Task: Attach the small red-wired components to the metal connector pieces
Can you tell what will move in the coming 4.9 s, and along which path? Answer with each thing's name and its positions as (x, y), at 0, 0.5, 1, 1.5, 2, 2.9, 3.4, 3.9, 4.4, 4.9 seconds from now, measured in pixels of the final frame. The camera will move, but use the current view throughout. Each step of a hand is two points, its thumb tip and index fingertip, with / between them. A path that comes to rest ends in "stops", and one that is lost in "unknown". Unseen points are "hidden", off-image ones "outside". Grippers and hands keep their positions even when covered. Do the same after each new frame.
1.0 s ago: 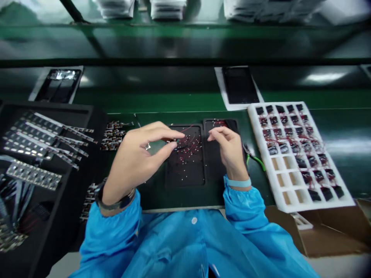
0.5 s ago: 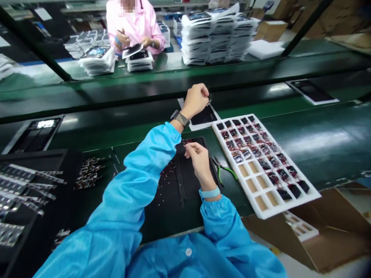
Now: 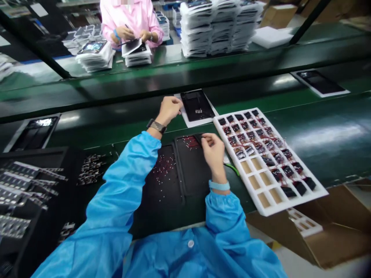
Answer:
metal connector with flex ribbon: hidden (117, 182) (120, 180) (119, 181) (120, 175) (153, 171) (156, 173) (153, 177) (153, 178) (152, 179)
left hand: (180, 106)/(182, 107) (106, 174)/(106, 174) (120, 182)/(117, 181) (110, 181)/(108, 181) (120, 175)/(120, 174) (147, 175)/(147, 172) (149, 176)/(149, 176) (147, 179)/(147, 178) stops
right hand: (203, 140)/(202, 138) (199, 146)/(204, 142) (206, 140)/(207, 138) (208, 134)/(207, 138) (174, 151)/(175, 149) (152, 175)/(155, 178) (155, 177)/(158, 181) (150, 181)/(154, 183) (148, 182)/(154, 183) (146, 184)/(154, 184)

